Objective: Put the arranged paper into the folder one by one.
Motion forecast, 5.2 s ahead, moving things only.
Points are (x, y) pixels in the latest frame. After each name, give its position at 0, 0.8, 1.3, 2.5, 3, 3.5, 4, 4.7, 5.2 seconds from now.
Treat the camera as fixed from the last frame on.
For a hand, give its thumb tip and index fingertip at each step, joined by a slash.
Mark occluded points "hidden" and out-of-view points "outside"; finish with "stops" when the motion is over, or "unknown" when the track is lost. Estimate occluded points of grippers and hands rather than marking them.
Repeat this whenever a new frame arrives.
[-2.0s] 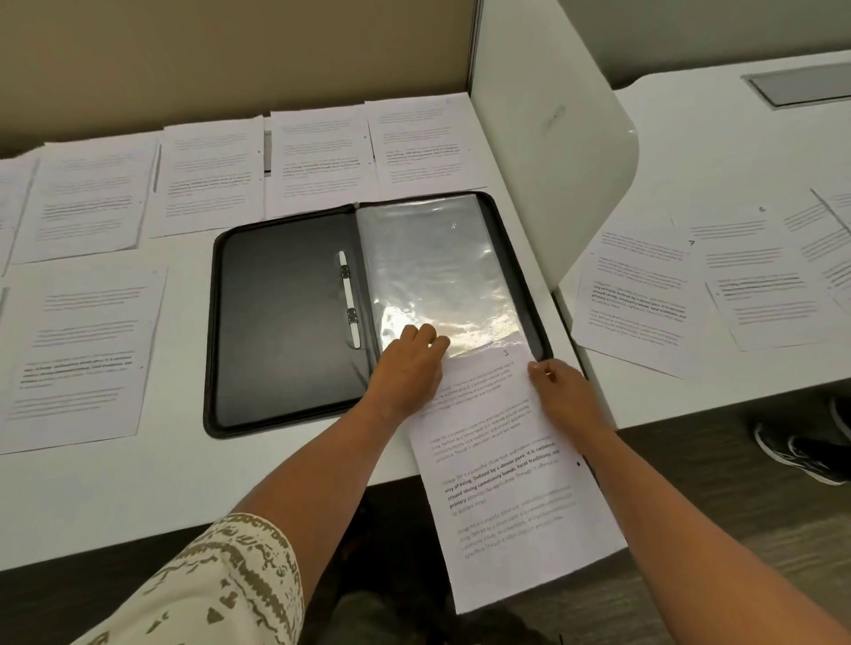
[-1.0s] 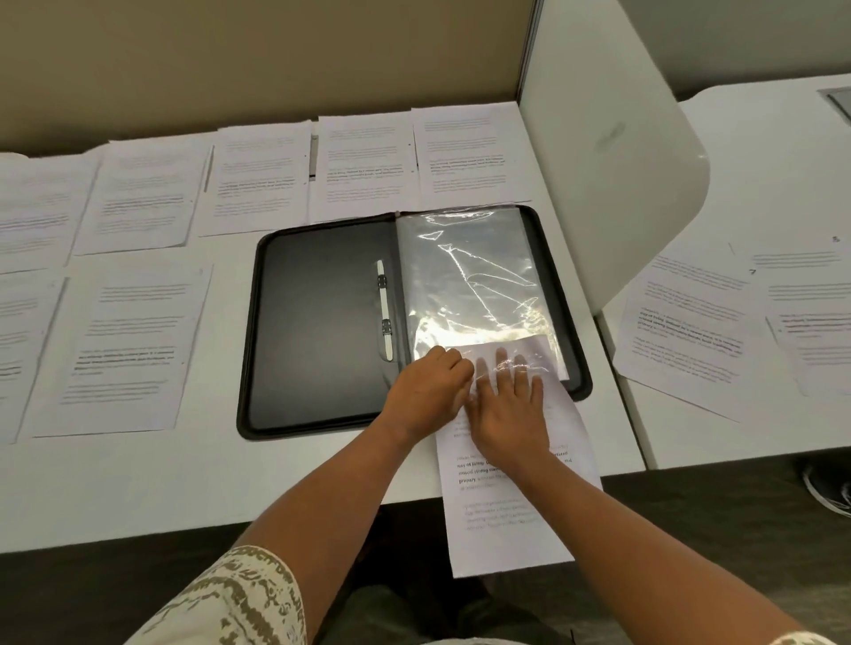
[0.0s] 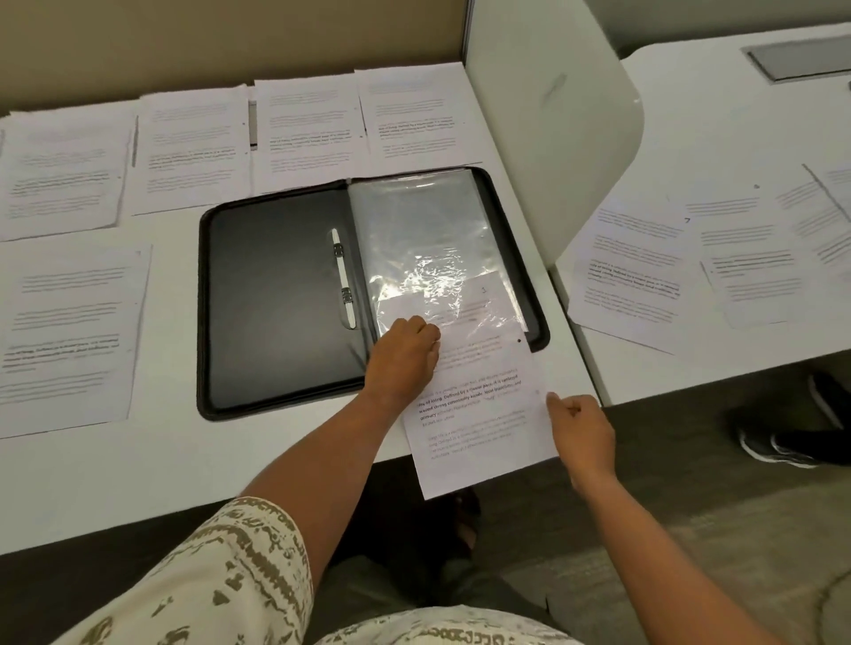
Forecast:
printed paper sheet: (468, 383) (461, 363) (441, 298) (433, 253) (423, 254) (343, 217) (315, 283) (316, 281) (347, 269)
clear plastic sleeve: (432, 255) (430, 251) (435, 254) (438, 261) (431, 262) (347, 227) (319, 292) (319, 293) (351, 274)
left hand: (433, 339)/(431, 341) (427, 338)/(428, 338) (417, 340)/(417, 340) (422, 331)/(420, 330) (412, 338)/(409, 327) (251, 284)/(272, 312) (213, 314)/(219, 313) (205, 331)/(212, 332) (93, 340)/(99, 339)
right hand: (551, 391)/(553, 405) (480, 457)/(478, 448) (453, 378)/(453, 372) (474, 335)/(464, 345) (479, 296)/(477, 305) (305, 318)/(301, 313) (215, 348)/(221, 348) (269, 329)/(266, 312) (122, 340)/(120, 324)

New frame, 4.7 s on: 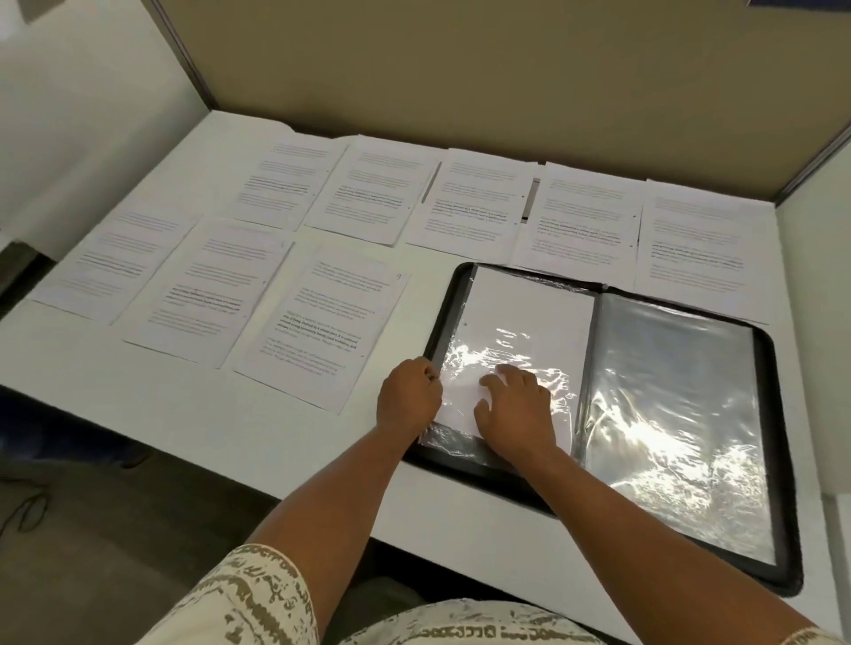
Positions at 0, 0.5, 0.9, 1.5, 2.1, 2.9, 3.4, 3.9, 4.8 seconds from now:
printed paper sheet: (286, 180) (286, 180) (286, 180) (286, 180) (289, 183) (279, 174) (271, 198) (290, 274) (339, 409)
left hand: (431, 377)/(434, 379) (351, 344)/(352, 342) (259, 300)/(264, 305) (223, 231)/(226, 233) (232, 188)/(232, 185) (214, 172)/(222, 177) (192, 207)/(197, 204) (196, 302)/(205, 291) (243, 383)/(255, 379)
right hand: (483, 402)/(483, 382) (374, 358)/(375, 341) (285, 303)/(291, 292) (278, 223)/(284, 217) (288, 197)/(302, 195) (285, 188)/(298, 187) (288, 208)/(286, 211) (308, 287)/(308, 282) (359, 442)/(357, 428)

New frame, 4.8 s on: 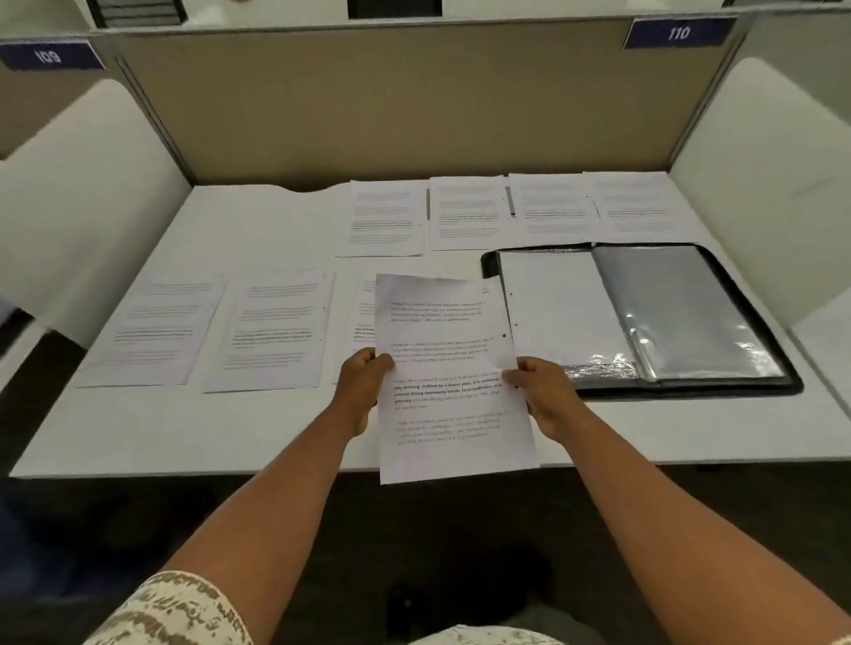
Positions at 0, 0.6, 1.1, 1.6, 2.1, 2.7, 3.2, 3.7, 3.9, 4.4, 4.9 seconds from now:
printed paper sheet: (449, 379) (612, 392) (685, 409) (747, 457) (811, 490) (815, 490) (812, 475) (826, 477) (824, 483) (816, 462) (803, 462)
clear plastic sleeve: (685, 311) (685, 311) (685, 311) (685, 311) (658, 314) stops
left hand: (390, 362)/(395, 358) (552, 372)/(553, 364) (623, 385)/(631, 371) (662, 342)/(664, 336) (722, 371)/(711, 369) (712, 360)/(702, 366) (729, 352)/(716, 360) (730, 352)/(707, 364) (725, 362)/(714, 367) (727, 357)/(724, 359) (718, 367)/(719, 355)
right hand: (504, 374)/(494, 368) (662, 370)/(650, 368) (737, 378)/(723, 378) (782, 420)/(770, 429) (822, 438)/(817, 455) (823, 428)/(824, 448) (810, 402)/(814, 430) (818, 408)/(829, 429) (813, 412)/(815, 433) (818, 393)/(839, 407) (831, 394)/(813, 403)

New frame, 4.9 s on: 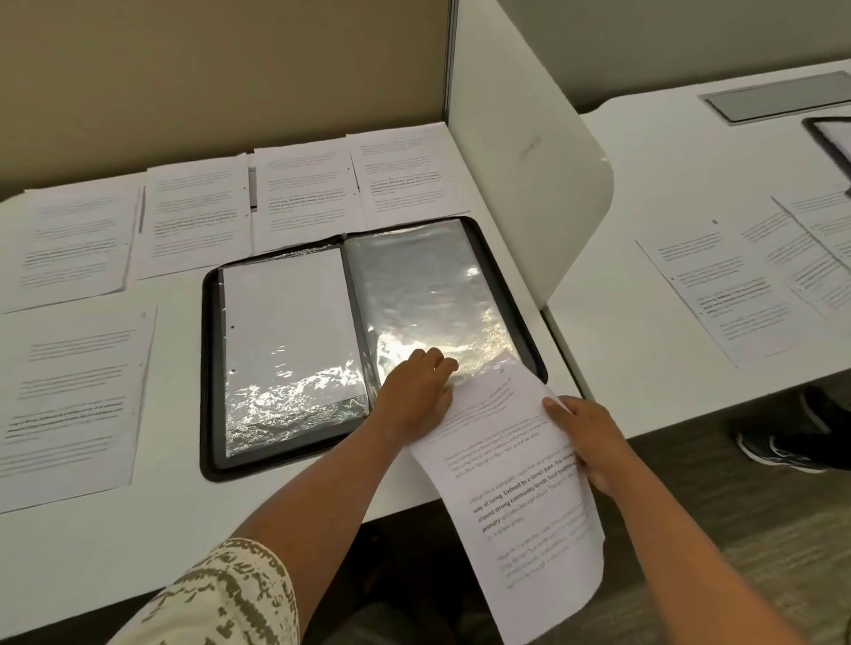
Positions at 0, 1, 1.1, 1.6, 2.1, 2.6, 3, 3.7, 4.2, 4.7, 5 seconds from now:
printed paper sheet: (513, 492) (515, 462) (512, 468) (499, 455) (473, 429) (469, 432) (475, 433) (470, 400) (449, 367) (437, 345) (435, 332)
left hand: (447, 385)/(451, 368) (446, 377)/(441, 379) (444, 378)/(439, 379) (440, 386)/(435, 383) (440, 377)/(436, 377) (449, 384)/(446, 375) (449, 382)/(444, 374) stops
right hand: (546, 402)/(534, 412) (459, 425)/(454, 398) (457, 426)/(454, 396) (447, 397)/(449, 373) (429, 384)/(442, 343) (520, 407)/(519, 399) (565, 463)/(562, 468) (489, 473)/(492, 457) (510, 422)/(509, 424) (475, 405)/(474, 410) (463, 403)/(460, 400)

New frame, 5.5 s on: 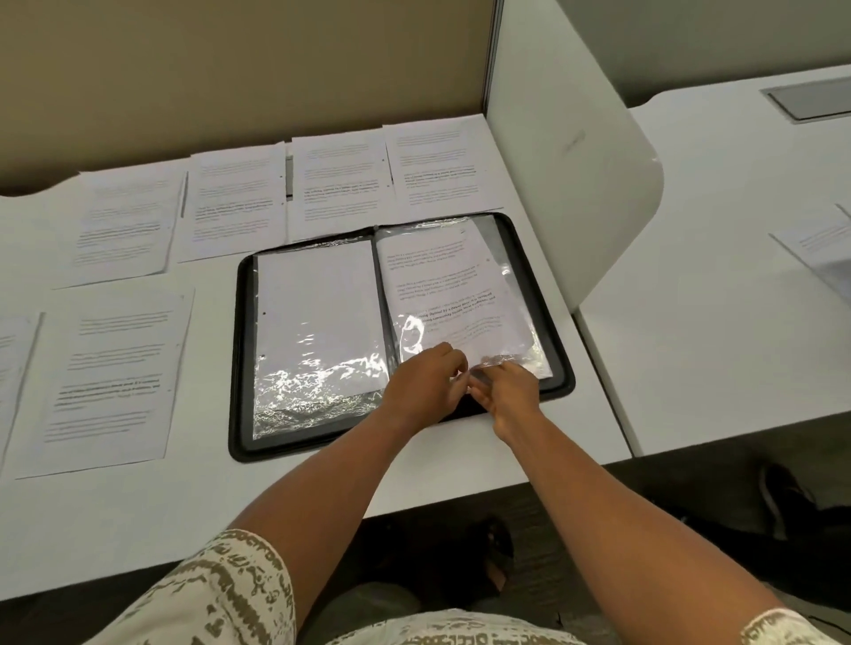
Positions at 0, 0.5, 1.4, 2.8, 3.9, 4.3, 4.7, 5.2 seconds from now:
printed paper sheet: (452, 293) (455, 298) (408, 290) (360, 318) stops
printed paper sheet: (122, 225) (122, 225) (122, 225) (122, 225) (122, 221) (120, 234) (95, 213) (109, 248)
clear plastic sleeve: (460, 299) (460, 304) (415, 297) (362, 325) stops
left hand: (465, 373)/(461, 370) (467, 371)/(465, 369) (377, 303)/(384, 323) (204, 335)/(211, 329) (71, 258)/(69, 260) (68, 258)/(68, 260) (36, 253)/(41, 251) (46, 302)/(48, 299)
right hand: (479, 365)/(477, 359) (562, 367)/(550, 378) (394, 363)/(401, 356) (258, 321)/(258, 312) (139, 250)/(159, 241) (145, 250)/(157, 250) (139, 242)/(145, 237) (187, 254)/(189, 249)

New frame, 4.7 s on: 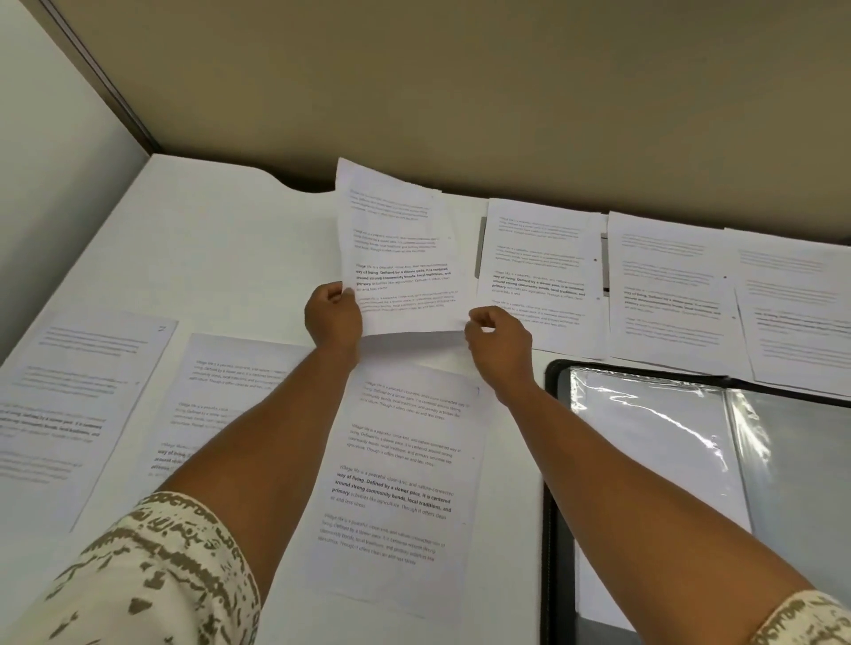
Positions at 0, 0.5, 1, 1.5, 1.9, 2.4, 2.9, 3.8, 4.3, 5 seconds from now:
printed paper sheet: (404, 255) (452, 335) (589, 494) outside outside outside outside outside outside outside
clear plastic sleeve: (798, 485) (798, 485) (798, 485) (798, 485) (798, 485) (798, 485) (762, 472) (763, 472) (760, 469) (769, 474)
left hand: (347, 292)/(346, 287) (386, 389)/(384, 381) (504, 564)/(502, 553) outside/(574, 621) outside outside outside outside outside outside
right hand: (473, 325)/(471, 315) (579, 396)/(571, 382) (702, 517)/(684, 508) outside outside outside outside outside outside outside

